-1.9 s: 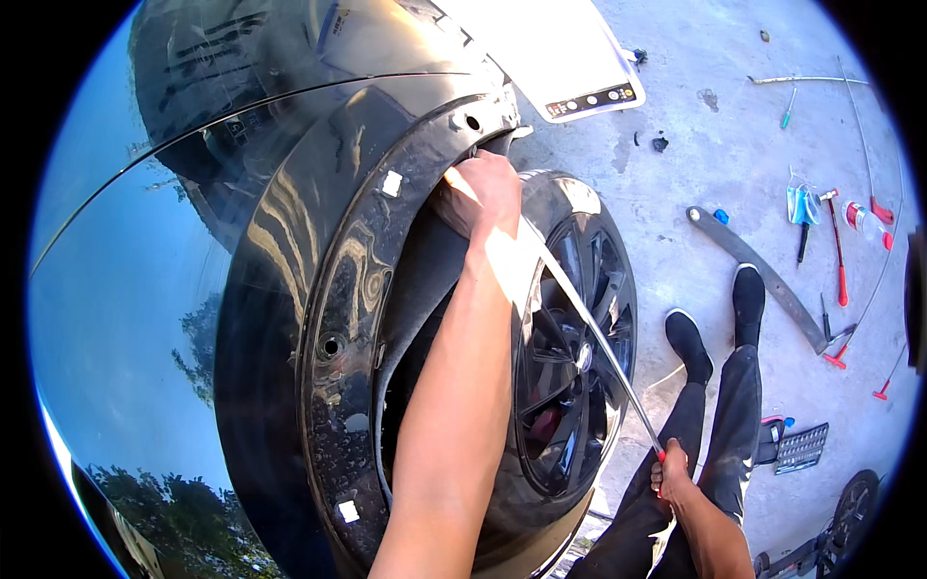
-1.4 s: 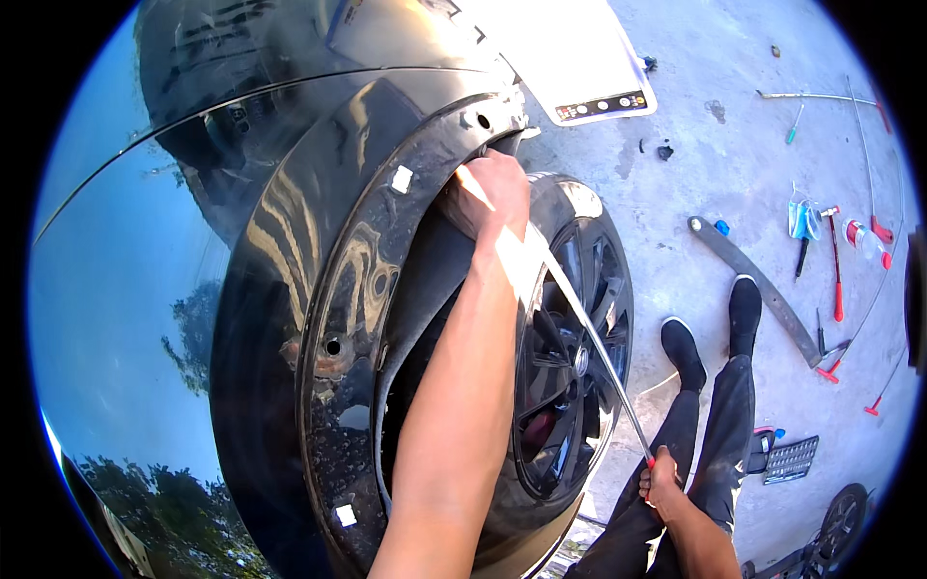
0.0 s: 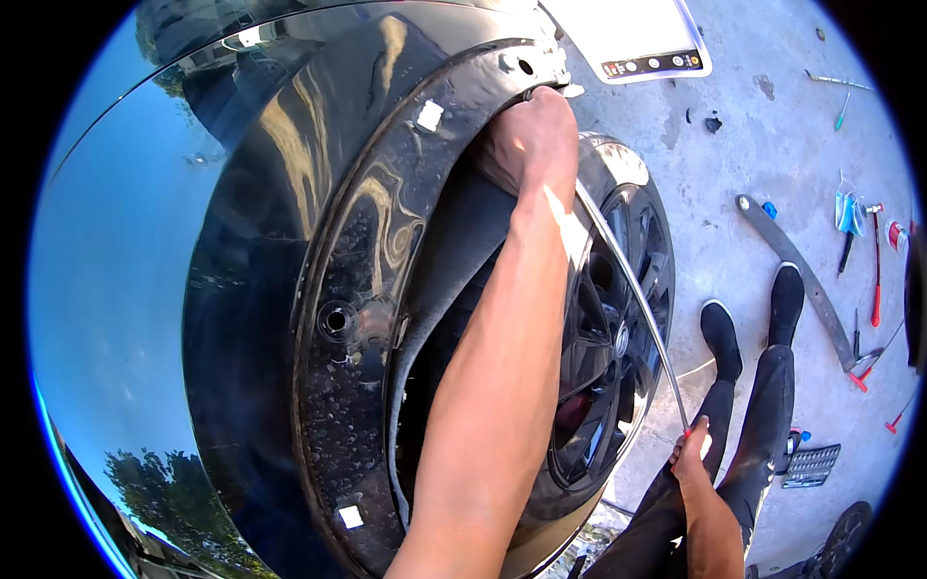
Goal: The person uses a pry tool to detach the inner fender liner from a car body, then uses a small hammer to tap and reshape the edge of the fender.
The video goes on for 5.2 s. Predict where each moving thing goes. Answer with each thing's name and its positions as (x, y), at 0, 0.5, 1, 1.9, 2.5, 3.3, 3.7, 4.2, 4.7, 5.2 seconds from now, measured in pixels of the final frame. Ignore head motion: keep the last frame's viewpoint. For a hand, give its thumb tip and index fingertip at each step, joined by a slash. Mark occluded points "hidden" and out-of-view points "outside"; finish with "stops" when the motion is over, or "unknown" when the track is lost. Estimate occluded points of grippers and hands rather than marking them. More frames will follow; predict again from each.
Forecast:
left hand: (537, 108)/(537, 116) (538, 87)/(538, 109) (542, 85)/(542, 103) (536, 83)/(538, 97) (540, 103)/(537, 109) (534, 104)/(544, 113) (538, 108)/(539, 112) (531, 103)/(538, 120) (535, 111)/(542, 117) (548, 113)/(546, 120)
right hand: (704, 417)/(687, 434) (711, 410)/(693, 429) (702, 402)/(684, 420) (713, 399)/(694, 416) (709, 399)/(693, 417) (708, 402)/(690, 419) (709, 400)/(691, 418) (714, 404)/(698, 424) (711, 409)/(694, 429) (702, 404)/(686, 422)

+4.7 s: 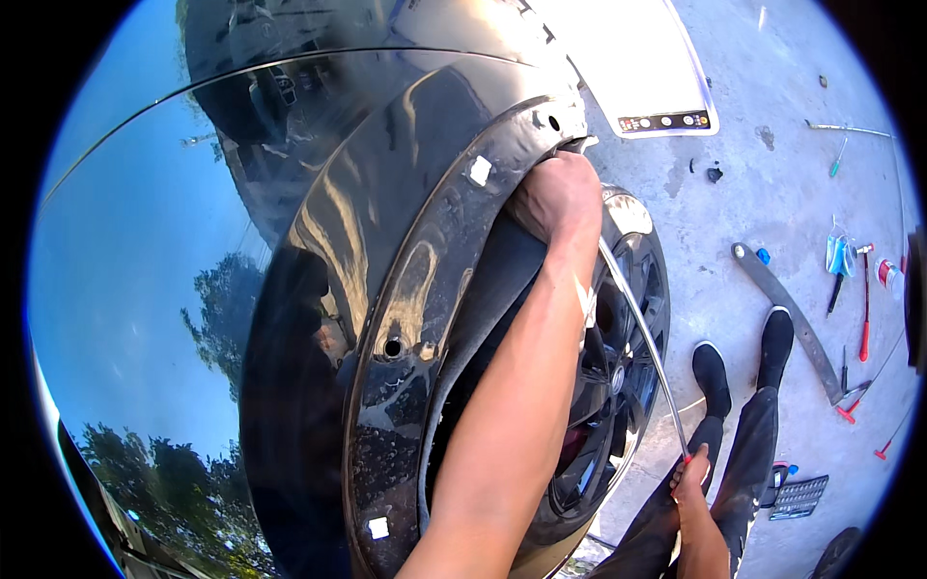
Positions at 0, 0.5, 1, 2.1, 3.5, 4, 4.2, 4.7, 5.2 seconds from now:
left hand: (558, 160)/(563, 165) (569, 162)/(566, 168) (559, 157)/(560, 160) (573, 164)/(569, 176) (576, 172)/(571, 182) (570, 167)/(562, 187) (578, 165)/(562, 173) (579, 169)/(570, 175) (566, 176)/(563, 182)
right hand: (703, 443)/(687, 462) (694, 438)/(679, 456) (698, 436)/(682, 455) (686, 444)/(671, 462) (693, 444)/(677, 461) (692, 447)/(678, 467) (682, 443)/(667, 462) (682, 449)/(670, 466) (692, 455)/(679, 475)

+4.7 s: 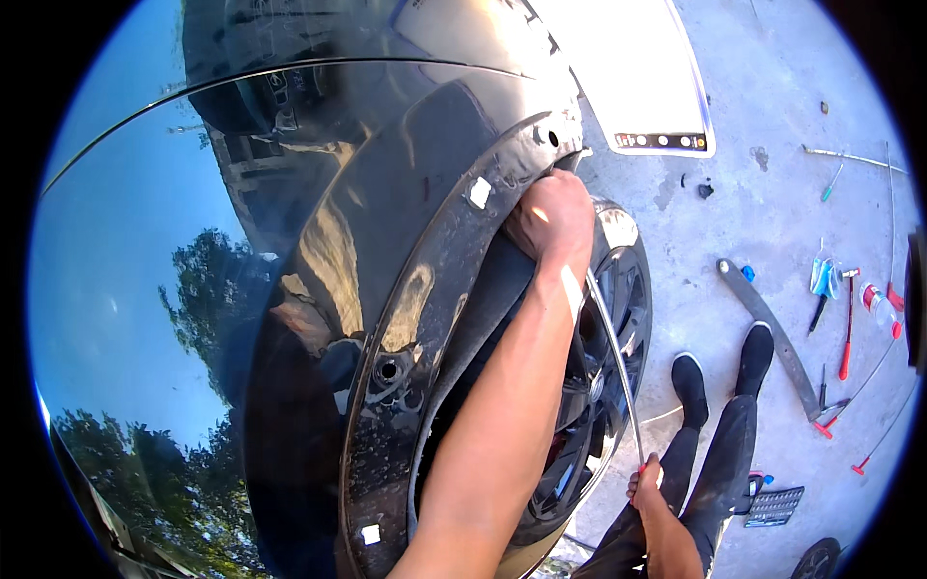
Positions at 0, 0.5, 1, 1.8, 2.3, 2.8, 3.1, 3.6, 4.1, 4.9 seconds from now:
long metal pry rod with red T-handle: (613, 339) (609, 347) (601, 346) (731, 412) (808, 403) (774, 353) (803, 348) stops
small red-handled hammer: (850, 324) (850, 324) (850, 324) (850, 324) (850, 324) (850, 324) (850, 324) (845, 315) (833, 387) (796, 417)
black tap-down punch: (817, 314) (817, 314) (817, 314) (817, 314) (817, 314) (817, 314) (823, 306) (835, 332) (807, 414) outside
left hand: (560, 185)/(549, 191) (546, 192)/(543, 198) (528, 184)/(524, 187) (543, 165)/(523, 179) (494, 179)/(472, 190) (697, 361)/(703, 318) (759, 470)/(757, 450) (778, 442)/(775, 432) (800, 433)/(789, 432) (590, 11)/(580, 8)
right hand: (653, 454)/(641, 471) (663, 460)/(650, 480) (655, 461)/(646, 481) (802, 551)/(791, 551) (813, 527)/(803, 531) (797, 442)/(800, 443) (809, 317)/(817, 319) (834, 347)/(840, 338) (793, 430)/(802, 420) (760, 450)/(754, 438)

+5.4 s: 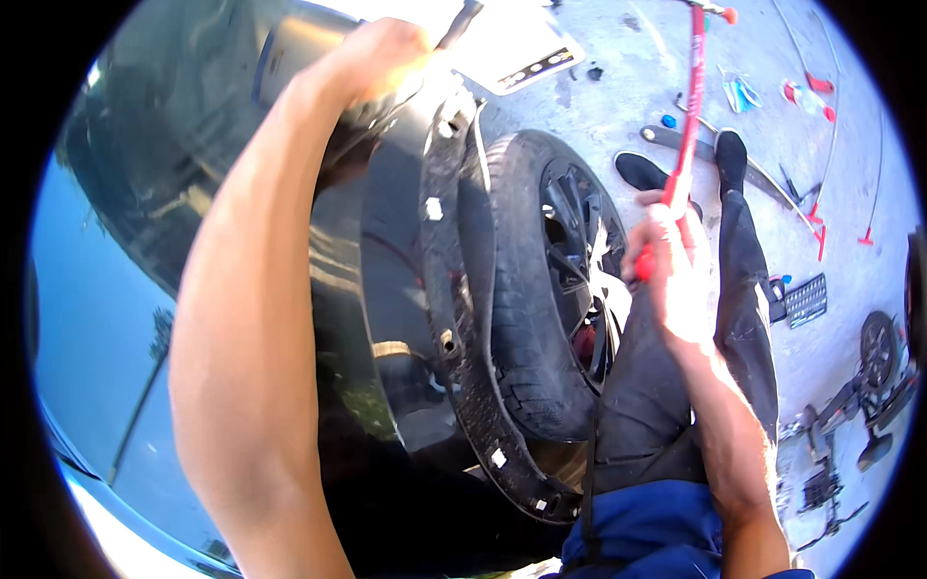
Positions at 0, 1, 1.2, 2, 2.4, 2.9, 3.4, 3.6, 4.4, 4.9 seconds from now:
small red-handled hammer: (690, 138) (643, 150) (674, 157) (602, 135) (634, 136) (666, 147) (631, 137) (635, 135) (629, 116) (672, 134)
black tap-down punch: (458, 26) (470, 46) (469, 49) (477, 53) (475, 42) (479, 52) (475, 34) (477, 47) stops
left hand: (446, 62)/(405, 63) (452, 77)/(445, 68) (453, 73)/(446, 64) (460, 80)/(450, 78) (464, 71)/(459, 73) (467, 79)/(460, 77) (468, 66)/(462, 63) (467, 72)/(459, 66) (470, 65)/(466, 66) (472, 65)/(465, 61)
right hand: (659, 208)/(643, 206) (620, 226)/(621, 215) (618, 220)/(623, 209) (611, 228)/(611, 218) (619, 219)/(618, 209) (612, 220)/(615, 213) (608, 212)/(609, 208) (596, 212)/(601, 203) (603, 206)/(607, 195) (614, 195)/(620, 188)

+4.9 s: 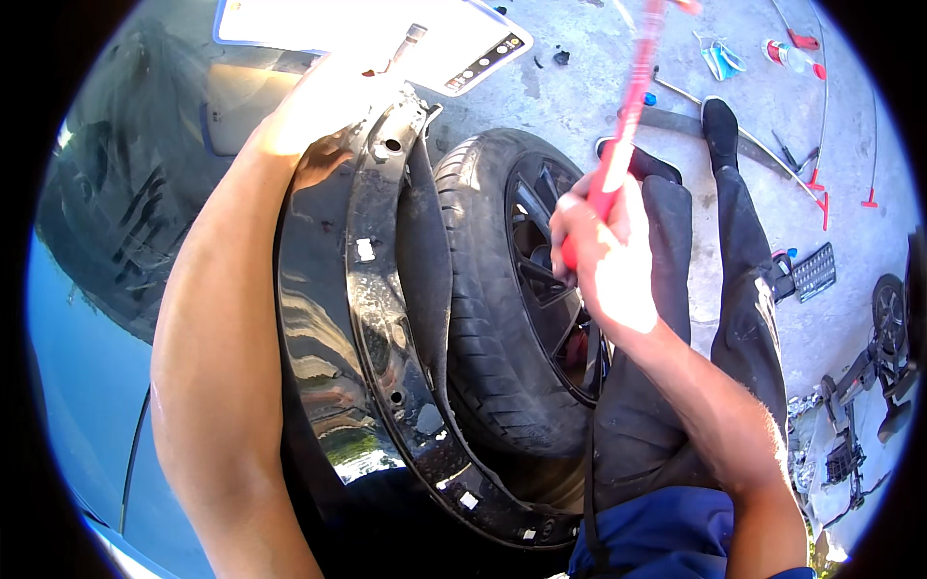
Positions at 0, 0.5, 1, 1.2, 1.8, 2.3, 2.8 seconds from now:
small red-handled hammer: (629, 119) (560, 80) (615, 107) (590, 109) (546, 124) (653, 98) (766, 243)
black tap-down punch: (404, 48) (402, 49) (401, 45) (402, 38) (391, 44) (440, 37) hidden
left hand: (399, 77)/(396, 72) (396, 75)/(389, 65) (401, 73)/(406, 70) (395, 82)/(399, 72) (406, 74)/(411, 65) (416, 48)/(406, 48) (682, 351)/(675, 310)
right hand: (571, 203)/(580, 192) (565, 209)/(568, 201) (564, 204)/(573, 194) (572, 197)/(578, 192) (555, 229)/(560, 220) (629, 215)/(644, 223) (773, 315)/(754, 314)

